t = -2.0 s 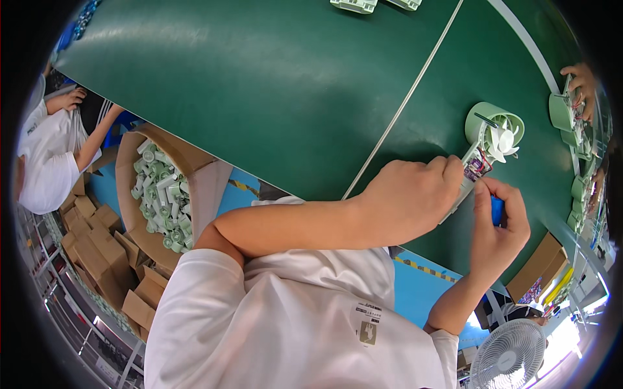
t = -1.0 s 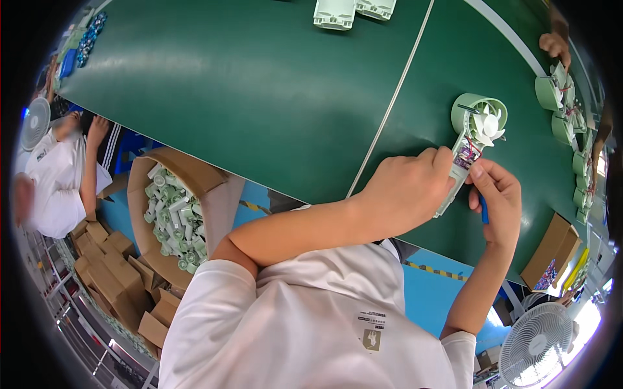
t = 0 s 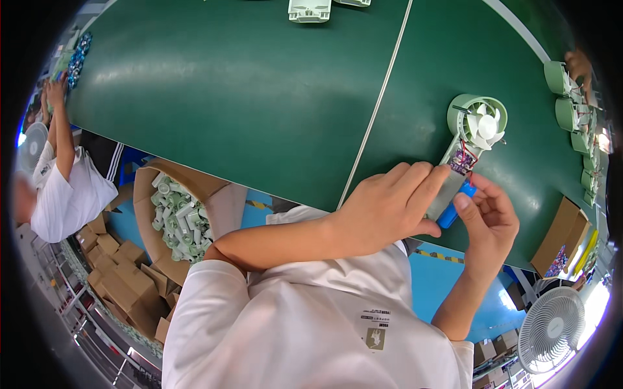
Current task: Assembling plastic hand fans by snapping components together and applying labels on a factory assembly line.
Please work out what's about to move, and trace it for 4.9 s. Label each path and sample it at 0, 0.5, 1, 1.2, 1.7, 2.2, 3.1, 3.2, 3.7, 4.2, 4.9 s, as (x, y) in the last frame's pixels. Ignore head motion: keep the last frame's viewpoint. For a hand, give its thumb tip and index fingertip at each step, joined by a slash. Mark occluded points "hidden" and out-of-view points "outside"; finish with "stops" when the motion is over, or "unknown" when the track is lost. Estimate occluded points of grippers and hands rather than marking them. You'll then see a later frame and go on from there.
pale green hand fan body: (464, 159) (463, 158) (465, 166) (460, 161) (486, 110) outside hidden hidden hidden hidden hidden
blue battery: (456, 206) (444, 200) (441, 201) (438, 198) (459, 142) outside hidden hidden hidden hidden hidden
pale green hand fan body: (560, 78) (560, 78) (560, 78) (560, 78) (560, 78) (560, 78) (544, 80) (524, 86) (466, 85) (439, 178) (451, 179)
pale green hand fan body: (570, 115) (570, 115) (570, 115) (570, 115) (570, 115) (570, 115) (546, 117) (516, 126) (425, 88) (426, 60) (426, 60)
left hand: (428, 233)/(441, 169) (432, 226)/(441, 168) (434, 227)/(442, 167) (444, 186)/(432, 144) (468, 100)/(443, 107) outside (530, 118)/(539, 90) (495, 113)/(519, 95) (412, 49)/(454, 66) (419, 94)/(464, 97) (438, 211)/(439, 198)
right hand: (458, 198)/(468, 179) (446, 196)/(462, 182) (440, 193)/(474, 167) (436, 189)/(465, 162) (475, 186)/(483, 175) (473, 186)/(473, 190) (477, 183)/(477, 185) (485, 187)/(485, 188) (462, 144)/(471, 134) (437, 231)/(438, 217) (455, 204)/(450, 198)

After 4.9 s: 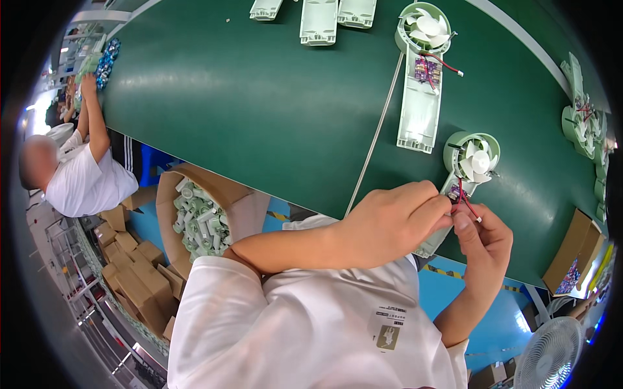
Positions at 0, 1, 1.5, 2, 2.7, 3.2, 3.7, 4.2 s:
pale green hand fan body: (458, 192) (471, 188) (474, 186) (465, 188) (467, 185) (462, 189) (468, 187) (470, 188)
left hand: (442, 221)/(442, 208) (445, 212)/(425, 208) (446, 213)/(423, 210) (445, 217)/(425, 202) (453, 224)/(451, 210) (452, 226)/(435, 190) (449, 221)/(426, 208) (449, 221)/(428, 210)
right hand: (459, 215)/(455, 210) (468, 197)/(470, 197) (465, 198)/(474, 194) (473, 201)/(476, 196) (474, 208)/(466, 215) (477, 210)/(478, 208) (479, 201)/(481, 201) (480, 203)/(483, 202)

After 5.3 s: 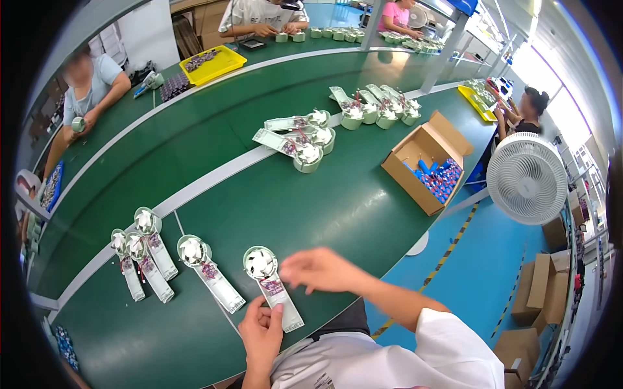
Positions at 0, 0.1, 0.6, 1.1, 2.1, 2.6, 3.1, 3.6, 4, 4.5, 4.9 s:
pale green hand fan body: (272, 285) (271, 284) (274, 284) (270, 283) (270, 283) (270, 283) (281, 276) (282, 275) (288, 270) stops
blue battery: hidden hidden hidden (338, 241) (328, 279) (322, 296) (317, 270) (312, 275) (317, 260) (319, 269) (319, 268)
left hand: (279, 307)/(272, 303) (277, 312)/(267, 301) (287, 314)/(276, 304) (280, 316)/(266, 301) (303, 318)/(295, 312) (299, 311)/(282, 305) (296, 300)/(282, 302) (297, 307)/(288, 301) (303, 298)/(288, 297) (301, 303)/(292, 304) (301, 303)/(291, 303)
right hand: (288, 270)/(287, 267) (340, 196)/(343, 187) (409, 156)/(415, 157) (315, 246)/(312, 249) (312, 311)/(309, 310) (311, 302)/(310, 302) (304, 275)/(300, 272) (301, 275)/(295, 273) (302, 267)/(302, 264) (305, 272)/(301, 270) (307, 271)/(301, 269)

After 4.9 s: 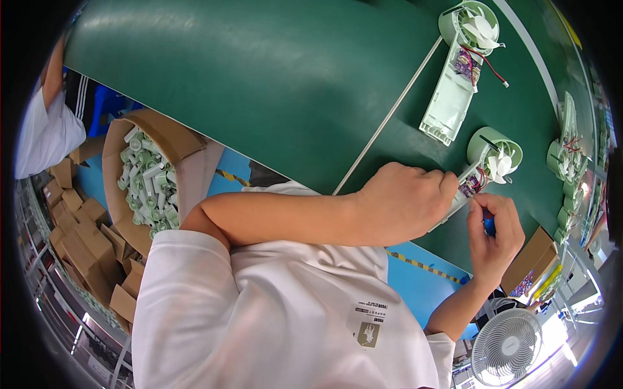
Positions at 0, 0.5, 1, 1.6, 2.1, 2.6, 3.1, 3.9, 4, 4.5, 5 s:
pale green hand fan body: (475, 180) (475, 179) (476, 179) (478, 178) (471, 176) (474, 181) (475, 180) (473, 187) (473, 192) (476, 203) (519, 144)
blue battery: (490, 225) hidden hidden (479, 230) (490, 208) (452, 234) (450, 215) (451, 214) (450, 219) (455, 231) (500, 162)
left hand: (427, 202)/(429, 194) (428, 202)/(431, 192) (436, 203)/(437, 183) (438, 202)/(433, 192) (432, 211)/(442, 177) (411, 235)/(447, 186) (413, 236)/(445, 186) (439, 222)/(443, 155) (455, 205)/(444, 151) (470, 186)/(453, 186) (519, 123)/(501, 132)
right hand: (476, 203)/(482, 200) (479, 206)/(482, 199) (475, 203)/(480, 197) (478, 204)/(480, 200) (470, 189)/(479, 185) (451, 224)/(459, 207) (449, 203)/(462, 200) (441, 199)/(477, 181) (440, 202)/(471, 183) (432, 207)/(454, 192) (446, 227)/(469, 215)

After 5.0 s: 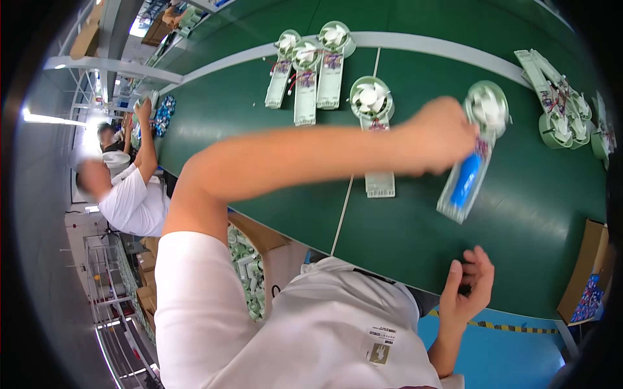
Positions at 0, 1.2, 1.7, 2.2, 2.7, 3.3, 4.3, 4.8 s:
pale green hand fan body: (475, 151) (284, 5) stops
pale green hand fan body: (376, 128) (356, 120) (353, 126) stops
blue battery: (465, 181) (281, 13) stops
pale green hand fan body: (547, 105) (482, 169) (423, 235) (435, 234) (439, 234) (444, 243) (442, 230) (403, 199)
left hand: (475, 130)/(462, 153) (370, 171)/(366, 157) (409, 264)/(411, 238) (431, 259)/(429, 247) (436, 260)/(429, 250) (437, 263)/(425, 253) (437, 258)/(423, 253) (403, 215)/(386, 218)
right hand: (457, 265)/(477, 246) (521, 175)/(516, 160) (514, 243)/(511, 239) (451, 256)/(451, 253) (457, 255)/(454, 248) (461, 249)/(465, 246) (453, 237)/(459, 240) (585, 236)/(585, 230)

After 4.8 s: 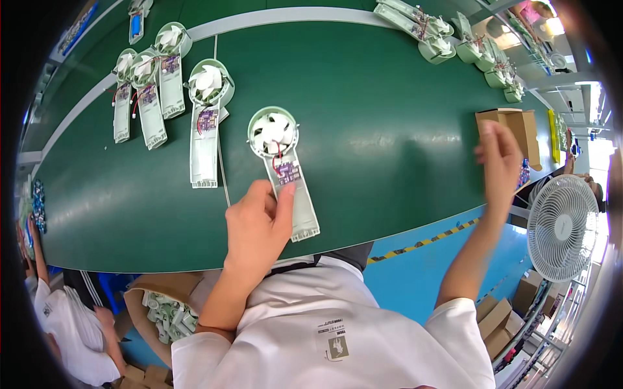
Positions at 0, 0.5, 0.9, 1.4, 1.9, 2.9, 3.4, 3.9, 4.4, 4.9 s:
pale green hand fan body: (284, 171) (294, 182) (300, 175) (301, 187) (294, 186) (294, 186) (294, 186) (294, 186) (294, 186) (315, 180)
blue battery: hidden hidden hidden (507, 128) (526, 136) (458, 178) (360, 228) (364, 219) (372, 195) (368, 185)
left hand: (291, 189)/(276, 200) (303, 205)/(284, 210) (300, 203)/(284, 205) (293, 204)/(278, 205) (265, 206)/(256, 202) (317, 247)/(322, 237) (323, 241)/(317, 225) (322, 232)/(315, 220) (314, 213)/(279, 180) (323, 212)/(301, 206)
right hand: (483, 127)/(480, 124) (508, 129)/(508, 138) (498, 132)/(498, 135) (520, 127)/(506, 126) (539, 124)/(527, 121) (330, 250)/(299, 196) (341, 236)/(336, 230) (343, 227)/(342, 221) (349, 199)/(353, 198) (344, 184)/(346, 180)

